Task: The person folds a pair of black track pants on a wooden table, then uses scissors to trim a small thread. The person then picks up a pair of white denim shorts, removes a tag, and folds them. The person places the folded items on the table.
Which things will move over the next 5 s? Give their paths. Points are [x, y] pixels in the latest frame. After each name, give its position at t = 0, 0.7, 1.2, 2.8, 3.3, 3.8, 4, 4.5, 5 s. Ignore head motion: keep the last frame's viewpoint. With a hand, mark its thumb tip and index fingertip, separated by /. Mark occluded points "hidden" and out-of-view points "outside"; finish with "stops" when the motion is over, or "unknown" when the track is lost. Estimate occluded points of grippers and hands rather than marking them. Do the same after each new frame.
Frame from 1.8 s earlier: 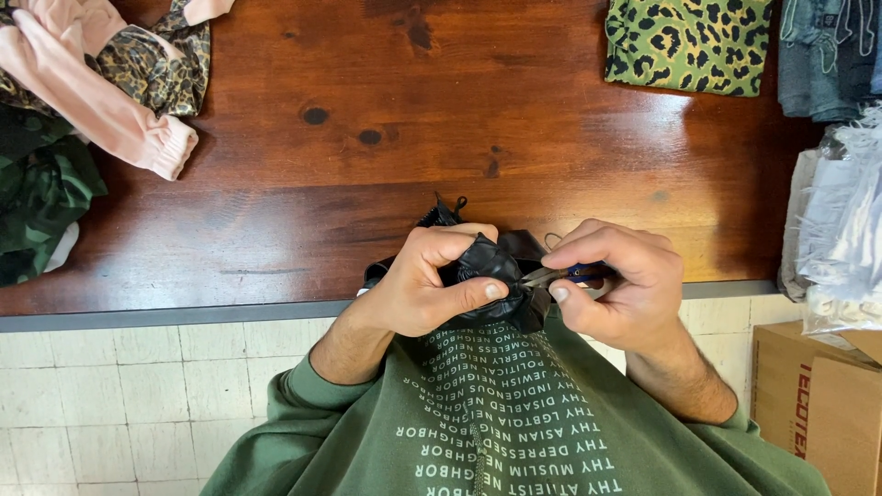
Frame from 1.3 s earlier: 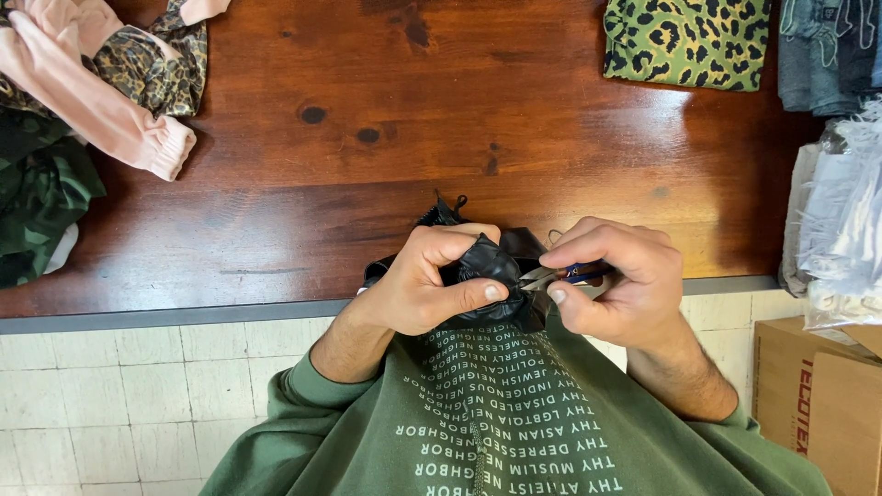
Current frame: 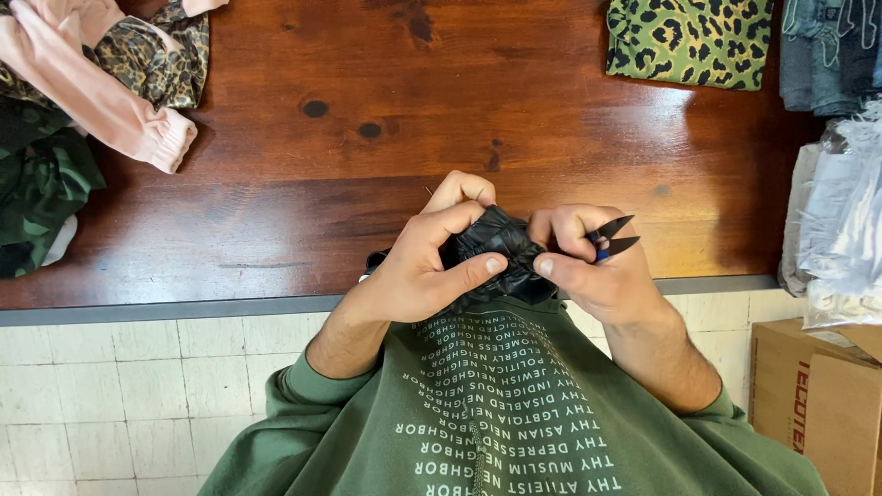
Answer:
black track pants with white side stripes: [496, 255] [513, 233] [496, 268] [545, 307] [540, 331] [513, 178] [539, 123] [497, 220] [478, 194]
blue-handled thread snips: [606, 241] [658, 213] [603, 247] [718, 237] [727, 275] outside [869, 57] [651, 167] [567, 261]
left hand: [504, 257]/[496, 250] [471, 238]/[468, 261] [453, 263]/[452, 264] [366, 299]/[373, 290] [375, 294]/[394, 289] outside outside [387, 159]/[342, 169] [410, 268]/[396, 264]
right hand: [527, 268]/[594, 263] [595, 220]/[633, 220] [562, 281]/[582, 284] [659, 256]/[686, 215] [661, 306]/[713, 286] outside unknown

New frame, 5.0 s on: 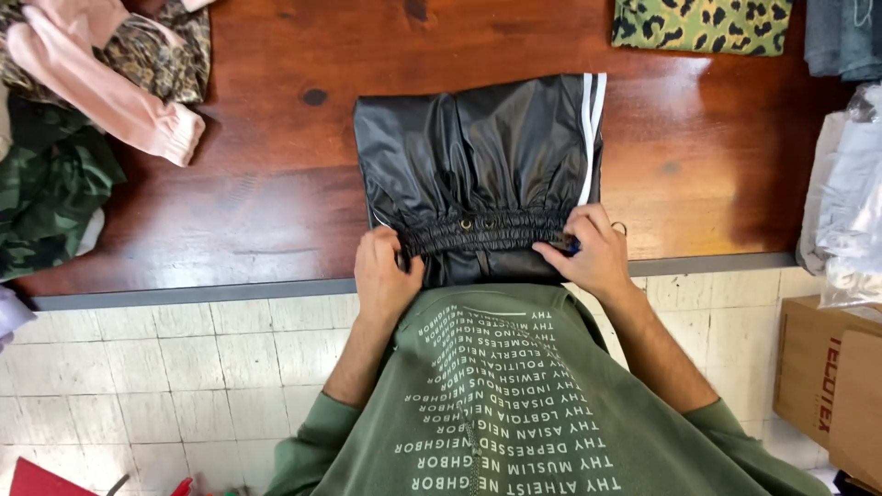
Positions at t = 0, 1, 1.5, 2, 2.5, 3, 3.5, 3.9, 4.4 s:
black track pants with white side stripes: [480, 179] [479, 182] [480, 183] [478, 187] [479, 187] [483, 197] [459, 280] [425, 407] outside
blue-handled thread snips: [569, 245] [638, 235] [634, 236] [583, 238] [632, 219] [683, 200] stops
left hand: [414, 254]/[398, 251] [336, 233]/[345, 237] [337, 234]/[345, 237] [398, 250]/[393, 232] [398, 260]/[414, 225] [401, 235]/[397, 224] [350, 297]/[359, 285] [299, 386]/[321, 378] outside
right hand: [540, 243]/[569, 235] [640, 217]/[643, 232] [635, 216]/[638, 234] [562, 237]/[586, 229] [628, 208]/[645, 171] [563, 248]/[549, 217] [530, 287]/[529, 279] [556, 384]/[545, 383] outside

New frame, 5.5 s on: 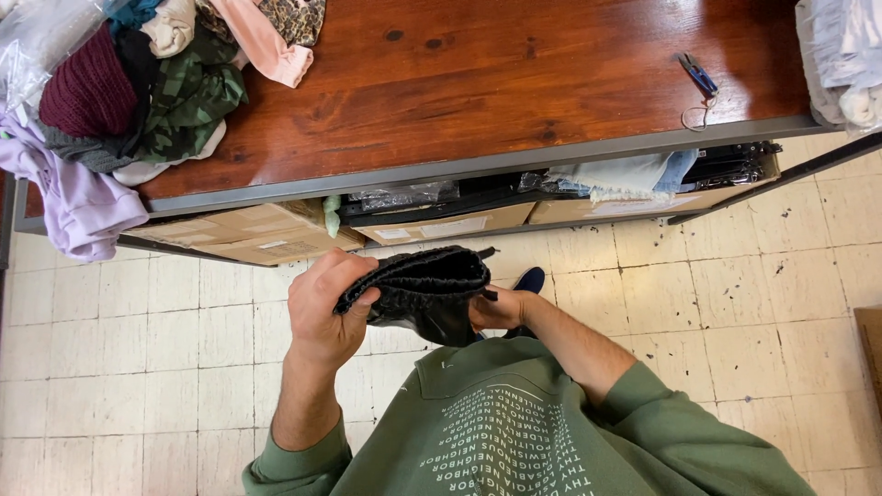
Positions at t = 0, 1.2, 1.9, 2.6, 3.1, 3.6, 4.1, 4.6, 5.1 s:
black track pants with white side stripes: [427, 289] [578, 204] [681, 157] [423, 98] [432, 85] [434, 64] [421, 86] [432, 67] [433, 95]
blue-handled thread snips: [697, 74] [697, 74] [697, 74] [697, 74] [697, 74] [697, 74] [710, 26] [788, 36] [788, 36]
left hand: [372, 294]/[374, 262] [572, 189]/[574, 163] [580, 122]/[584, 91] [233, 171]/[234, 180] [312, 112]/[299, 88] [552, 84]/[554, 49] [545, 77]/[555, 60] [565, 44]/[568, 56] [472, 69]/[482, 89]
right hand: [456, 281]/[440, 314] [629, 218]/[639, 207] [847, 163]/[858, 144] [442, 88]/[451, 61] [644, 56]/[663, 50] [592, 60]/[600, 48] [686, 46]/[702, 25] [602, 75]/[622, 47] [670, 73]/[692, 69]

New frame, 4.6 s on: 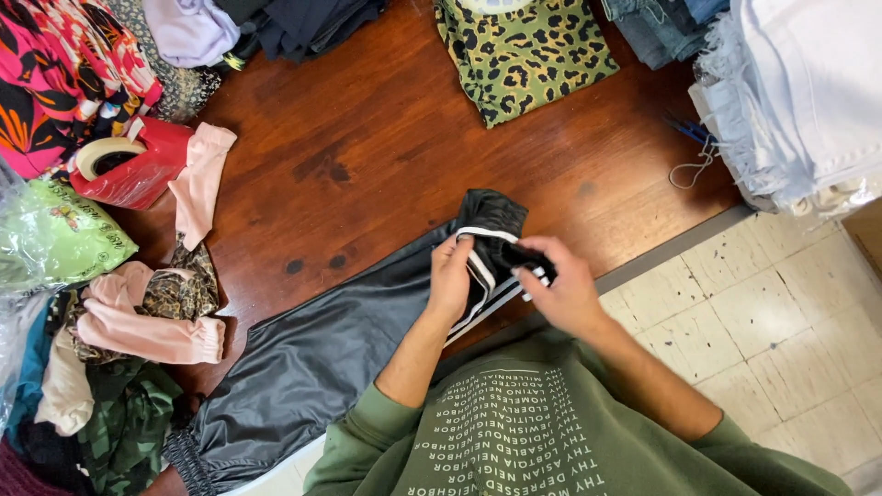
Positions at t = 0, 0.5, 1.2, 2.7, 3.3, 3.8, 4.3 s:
black track pants with white side stripes: [345, 344] [359, 346] [405, 333] [529, 255] [467, 269] [453, 286] [456, 283]
left hand: [467, 232]/[475, 246] [385, 308]/[404, 319] [570, 304]/[566, 284] [425, 321]/[412, 303] [391, 326]/[385, 316] [346, 344]/[318, 340] [359, 339]/[335, 347]
right hand: [518, 271]/[526, 237] [584, 206]/[605, 189] [580, 225]/[578, 225] [806, 103]/[757, 97] [458, 352]/[442, 319] [561, 244]/[585, 215] [554, 248]/[546, 202]

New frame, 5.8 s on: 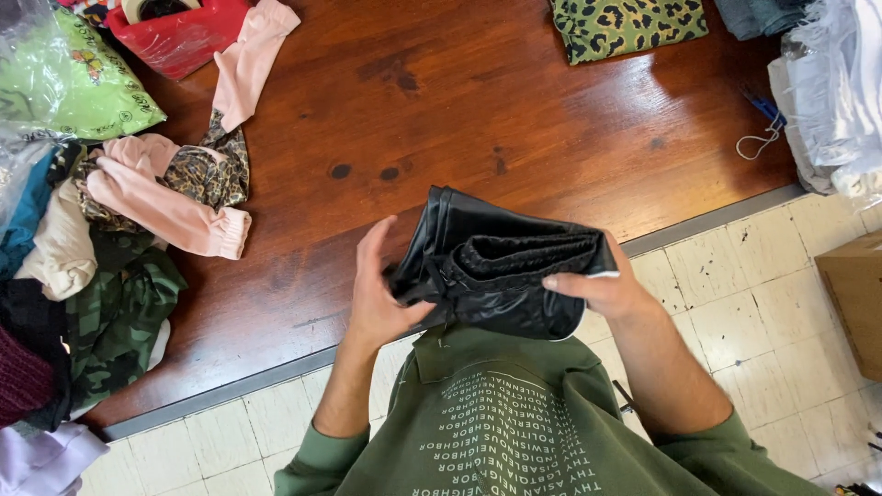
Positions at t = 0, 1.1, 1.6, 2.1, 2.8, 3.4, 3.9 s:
black track pants with white side stripes: [499, 269] [495, 231] [548, 192] [487, 86] [462, 26] [469, 25] [469, 25]
left hand: [443, 296]/[397, 218] [475, 227]/[465, 241] [558, 174]/[508, 167] [497, 55]/[450, 54] [483, 40]/[448, 13] [505, 154]/[474, 125] [517, 234]/[486, 198]
right hand: [528, 287]/[528, 233] [550, 232]/[552, 198] [619, 174]/[616, 141] [572, 38]/outside [508, 37]/outside [510, 149]/[504, 104] [505, 141]/[504, 99]

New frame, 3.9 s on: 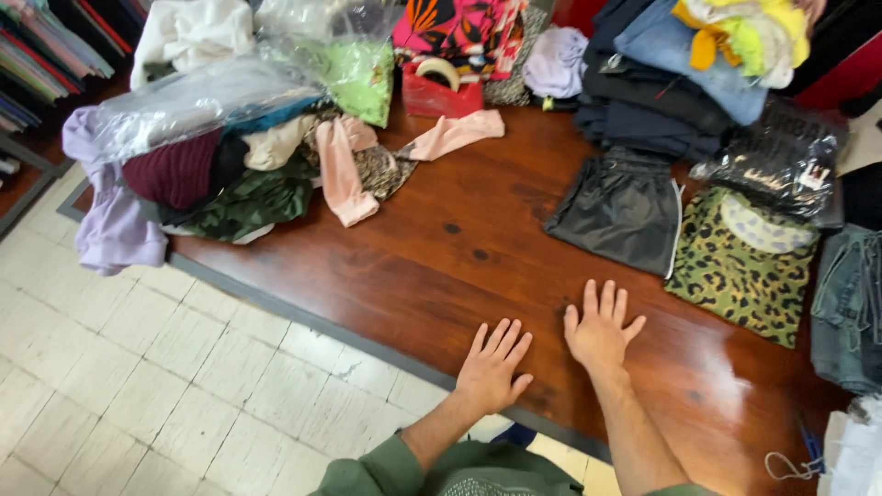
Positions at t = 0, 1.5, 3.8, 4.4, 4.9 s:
white denim shorts: [200, 107] [200, 107] [252, 187] [315, 281] [411, 304]
clear plastic bag: [204, 113] [204, 113] [252, 189] [322, 286] [407, 304]
left hand: [530, 376]/[528, 332] [215, 246]/[224, 241] [173, 253]/[184, 250] [283, 253]/[306, 277] [341, 237]/[348, 244]
right hand: [572, 307]/[592, 280] [278, 189]/[278, 174] [261, 144]/[258, 125] [376, 223]/[345, 195] [534, 331]/[496, 312]

